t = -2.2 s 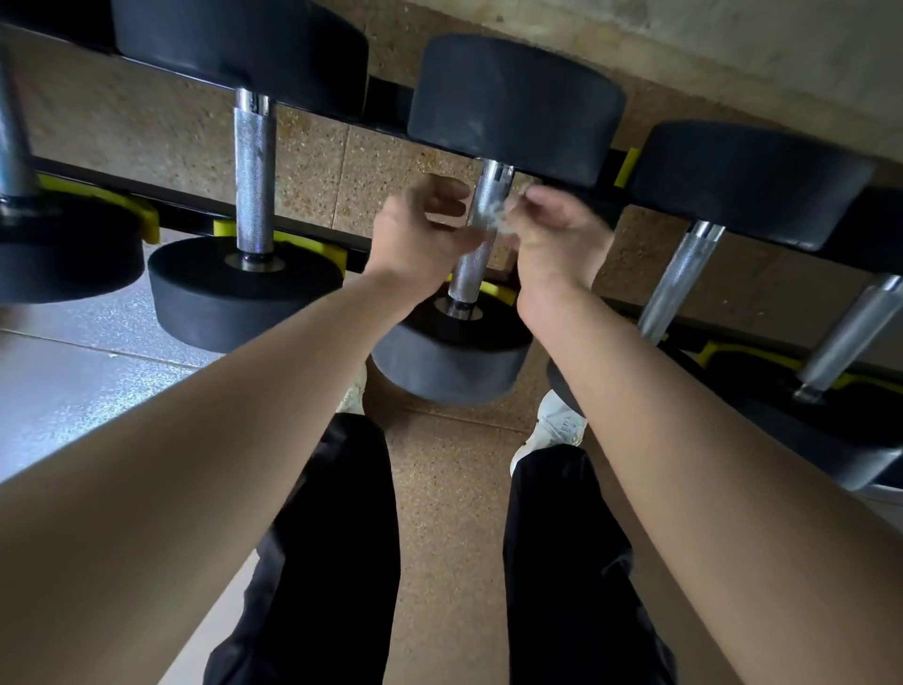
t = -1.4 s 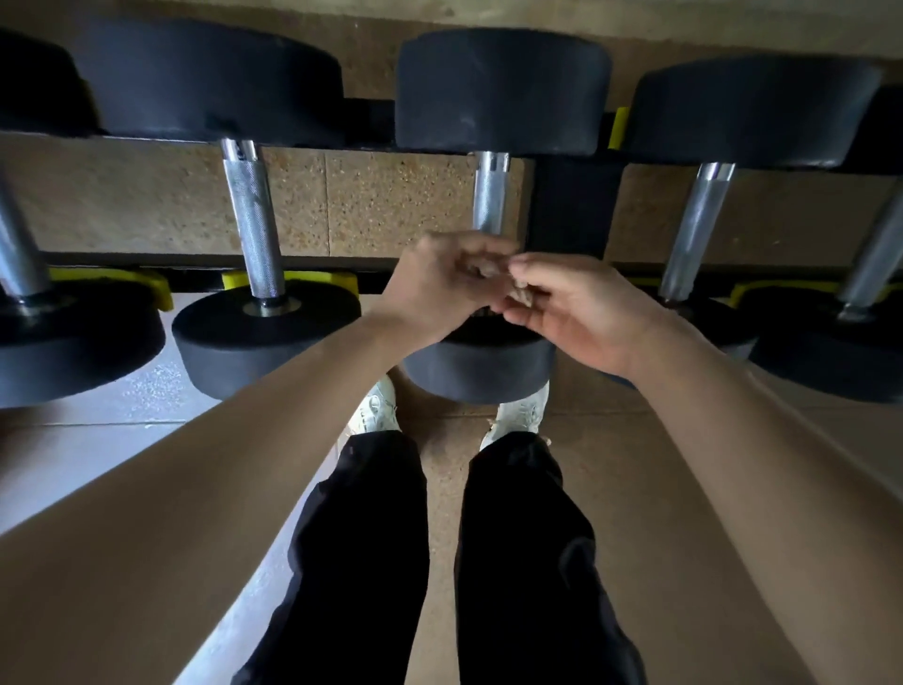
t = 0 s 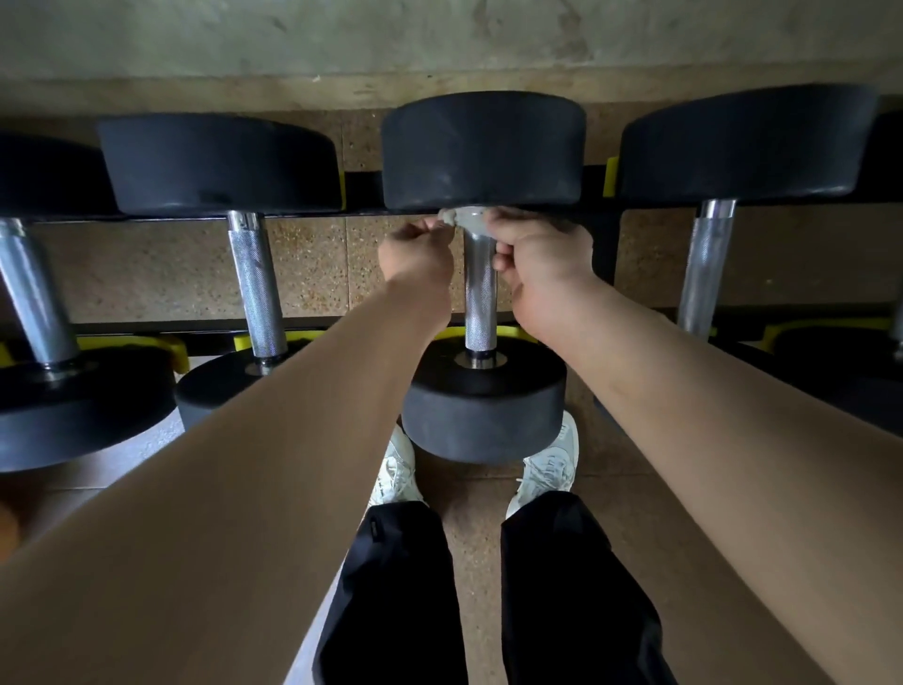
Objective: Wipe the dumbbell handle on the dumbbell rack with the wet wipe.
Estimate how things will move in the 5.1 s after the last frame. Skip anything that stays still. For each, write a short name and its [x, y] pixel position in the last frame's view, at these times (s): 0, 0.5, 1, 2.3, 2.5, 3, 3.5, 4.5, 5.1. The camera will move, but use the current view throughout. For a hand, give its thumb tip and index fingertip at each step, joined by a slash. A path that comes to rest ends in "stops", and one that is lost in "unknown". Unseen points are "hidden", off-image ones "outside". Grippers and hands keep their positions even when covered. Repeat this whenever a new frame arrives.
white wet wipe: [467, 219] [473, 221] [473, 283] [526, 323] [542, 273] [448, 218] [509, 218] [508, 296] [504, 319]
left hand: [447, 231]/[449, 228] [448, 230]/[450, 228] [446, 281]/[447, 295] [444, 332]/[447, 344] [446, 285]/[464, 287] [463, 233]/[462, 236] [463, 221]/[472, 224] [447, 285]/[466, 289] [454, 346]/[454, 359]
right hand: [486, 225]/[499, 226] [499, 222]/[499, 221] [495, 281]/[495, 284] [555, 319]/[555, 312] [552, 286]/[557, 278] [496, 245]/[490, 228] [512, 216]/[512, 214] [516, 310]/[515, 288] [504, 350]/[499, 348]

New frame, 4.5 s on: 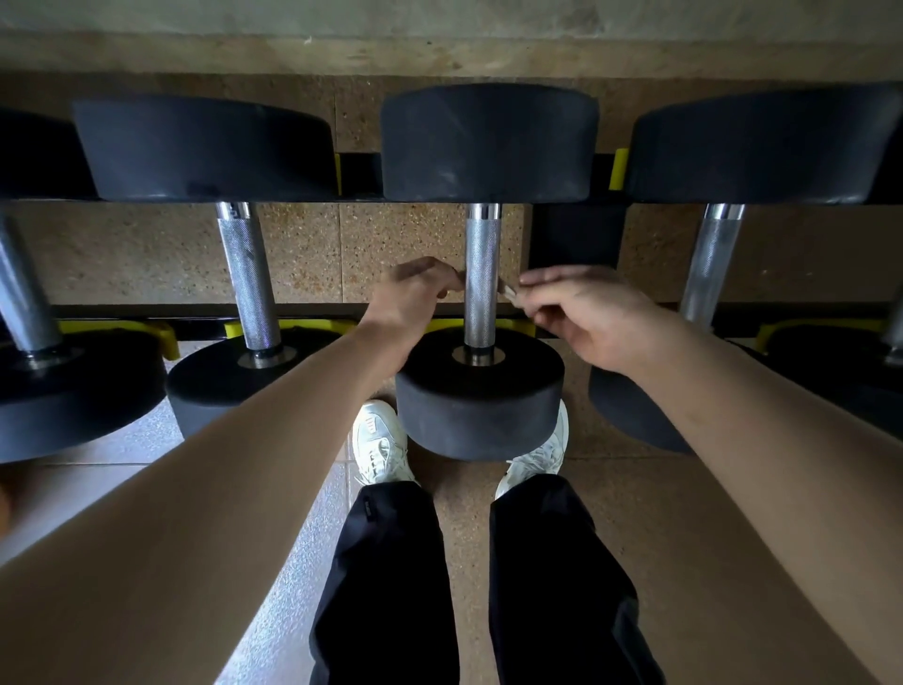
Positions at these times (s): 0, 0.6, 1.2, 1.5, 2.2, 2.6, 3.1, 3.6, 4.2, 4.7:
white wet wipe: [508, 292] [504, 318] [498, 347] [447, 357] [170, 356] [254, 233] [261, 318] [244, 329] [218, 322] [235, 293]
left hand: [446, 279]/[466, 285] [451, 341]/[452, 354] [439, 336]/[454, 322] [426, 378]/[442, 337] [130, 357]/[122, 353] [204, 371]/[202, 343] [210, 365]/[215, 335] [207, 368]/[221, 331] [212, 310]/[212, 299] [227, 294]/[229, 288]
right hand: [516, 307]/[516, 284] [502, 345]/[497, 343] [530, 358]/[519, 356] [463, 356]/[451, 351] [175, 365]/[191, 343] [248, 241]/[257, 229] [258, 322]/[262, 312] [259, 330]/[251, 333] [219, 313]/[219, 294] [243, 339]/[278, 294]

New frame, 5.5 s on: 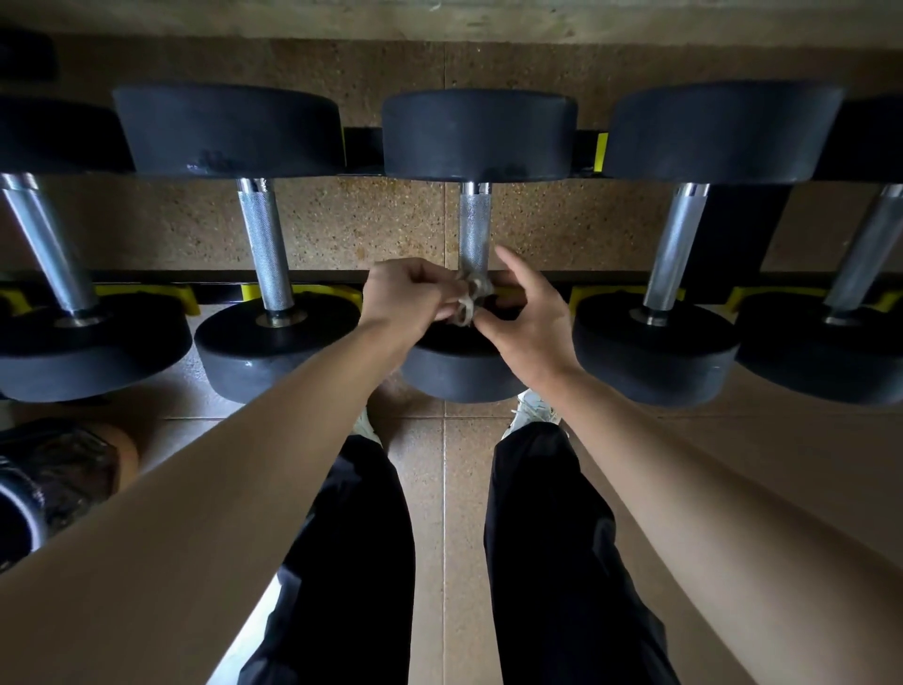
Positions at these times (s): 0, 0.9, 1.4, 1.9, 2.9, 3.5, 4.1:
white wet wipe: [473, 295] [480, 213] [490, 245] [486, 244] [468, 251] [482, 219] [464, 181]
left hand: [465, 292]/[458, 289] [409, 197]/[413, 199] [486, 237]/[469, 219] [447, 251]/[459, 238] [432, 247]/[445, 227] [436, 213]/[432, 219] [419, 182]/[423, 202]
right hand: [465, 309]/[493, 248] [521, 213]/[521, 204] [466, 268]/[458, 220] [515, 241]/[519, 234] [486, 265]/[501, 262] [523, 229]/[520, 239] [505, 187]/[505, 218]

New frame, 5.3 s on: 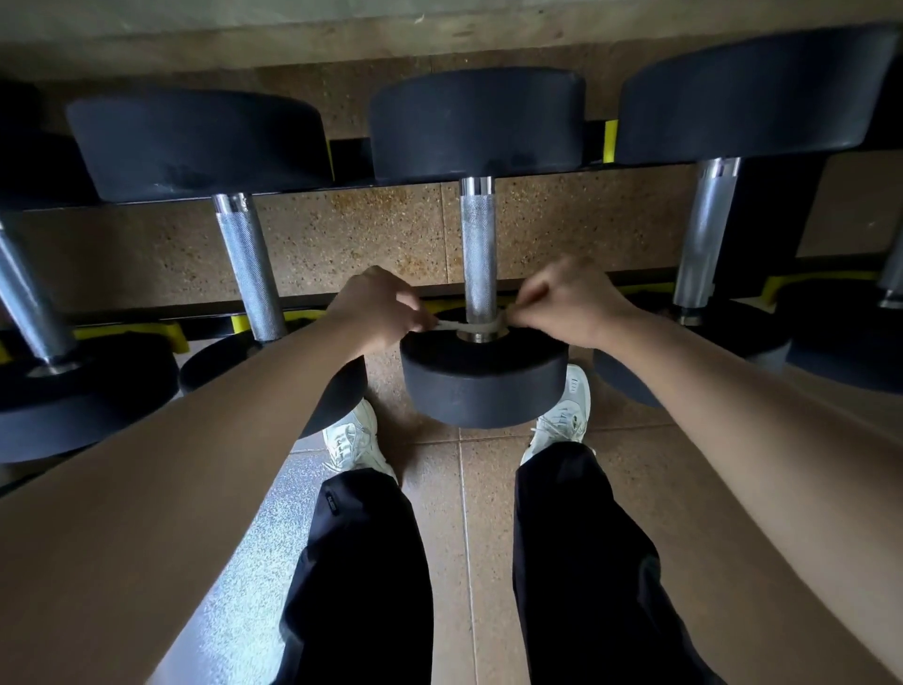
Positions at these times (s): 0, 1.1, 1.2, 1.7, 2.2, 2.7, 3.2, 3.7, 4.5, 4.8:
white wet wipe: [468, 326] [601, 235] [594, 235] [504, 199] [520, 181] [518, 202] [522, 257] [525, 321] [401, 329] [261, 342]
left hand: [437, 321]/[433, 321] [429, 264]/[449, 266] [437, 251]/[457, 252] [443, 203]/[442, 198] [446, 200]/[451, 197] [450, 228]/[452, 226] [447, 281]/[450, 285] [448, 329]/[453, 338] [406, 349]/[399, 362] [222, 358]/[190, 359]
right hand: [505, 318]/[511, 322] [641, 230]/[648, 229] [623, 232]/[618, 226] [508, 205]/[509, 203] [540, 195]/[543, 180] [541, 214]/[545, 207] [550, 266]/[551, 268] [555, 323]/[550, 317] [449, 364]/[437, 295] [296, 354]/[291, 346]

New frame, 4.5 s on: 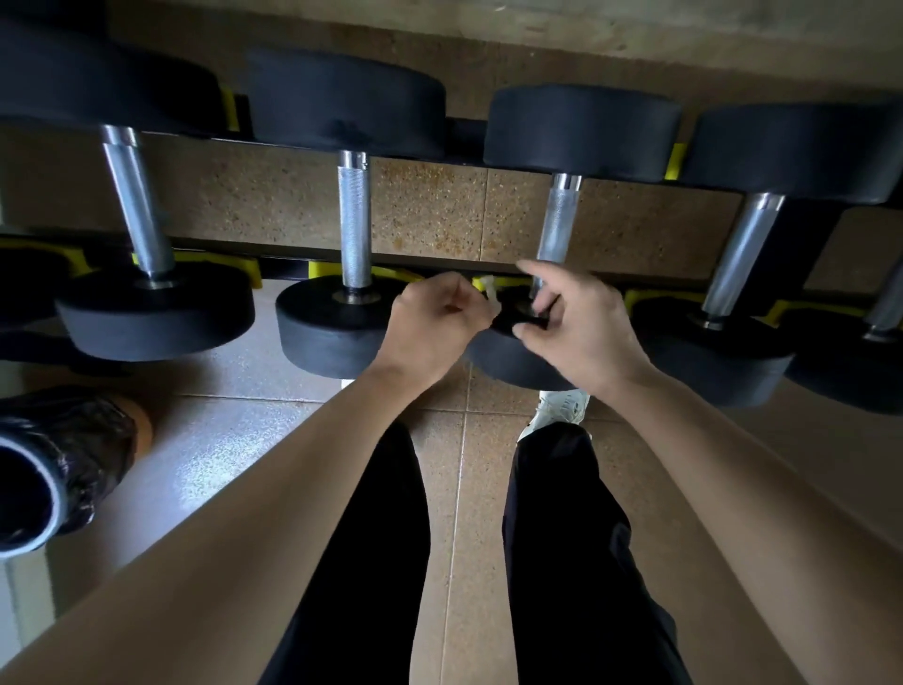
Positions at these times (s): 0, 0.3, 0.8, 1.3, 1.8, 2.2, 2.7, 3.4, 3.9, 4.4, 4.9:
white wet wipe: [490, 292] [383, 284] [334, 262] [323, 263] [317, 229] [336, 205] [353, 189] [367, 227] [377, 277] [380, 194] [358, 268]
left hand: [490, 310]/[482, 320] [351, 292]/[338, 288] [323, 297]/[314, 282] [322, 267]/[323, 263] [311, 233]/[313, 233] [326, 222]/[342, 224] [345, 188]/[344, 186] [314, 245]/[329, 240] [325, 271]/[343, 241] [328, 252]/[338, 226] [329, 263]/[343, 233]
right hand: [518, 329]/[517, 268] [403, 299]/[400, 292] [353, 252]/[352, 229] [326, 250]/[329, 233] [308, 217]/[345, 214] [355, 270]/[377, 237] [360, 218]/[367, 161] [383, 225]/[375, 211] [383, 284]/[374, 277] [374, 201]/[382, 183] [361, 279]/[355, 268]

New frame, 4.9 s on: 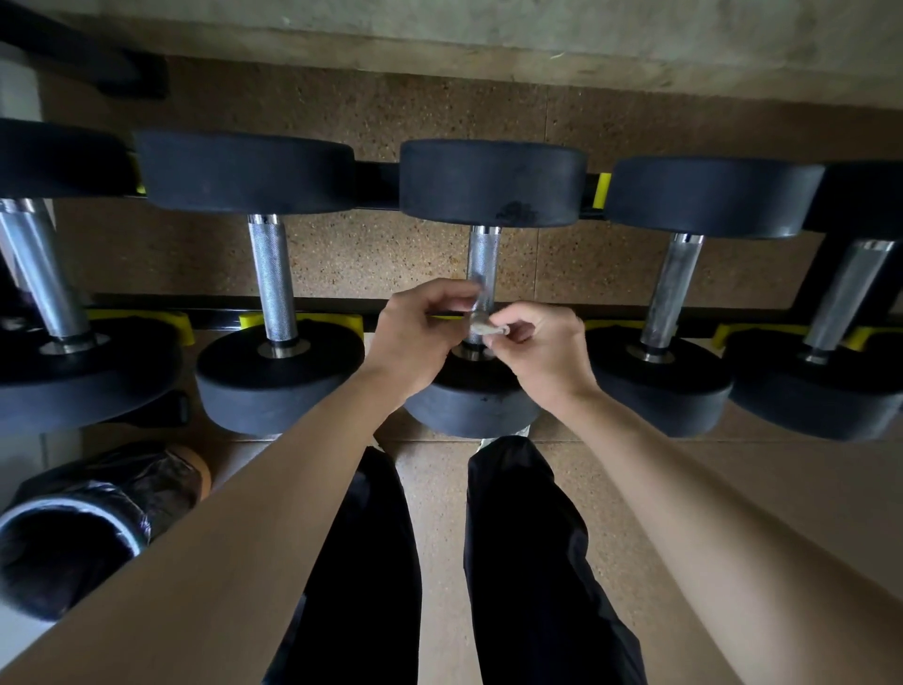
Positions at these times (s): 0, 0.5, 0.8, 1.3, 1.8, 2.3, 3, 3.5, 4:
white wet wipe: [487, 328] [491, 271] [487, 233] [511, 227] [503, 246] [479, 283] [490, 346] [490, 346] [496, 324]
left hand: [464, 326]/[477, 296] [480, 285]/[473, 276] [473, 241]/[465, 236] [489, 233]/[487, 243] [481, 248]/[480, 263] [454, 278]/[447, 293] [474, 348]/[465, 351] [479, 351]/[474, 352] [497, 321]/[488, 330]
right hand: [489, 337]/[485, 327] [498, 283]/[506, 272] [490, 252]/[508, 233] [524, 234]/[536, 231] [526, 254]/[543, 248] [501, 291]/[509, 285] [519, 346]/[511, 339] [517, 349]/[512, 339] [498, 340]/[493, 301]

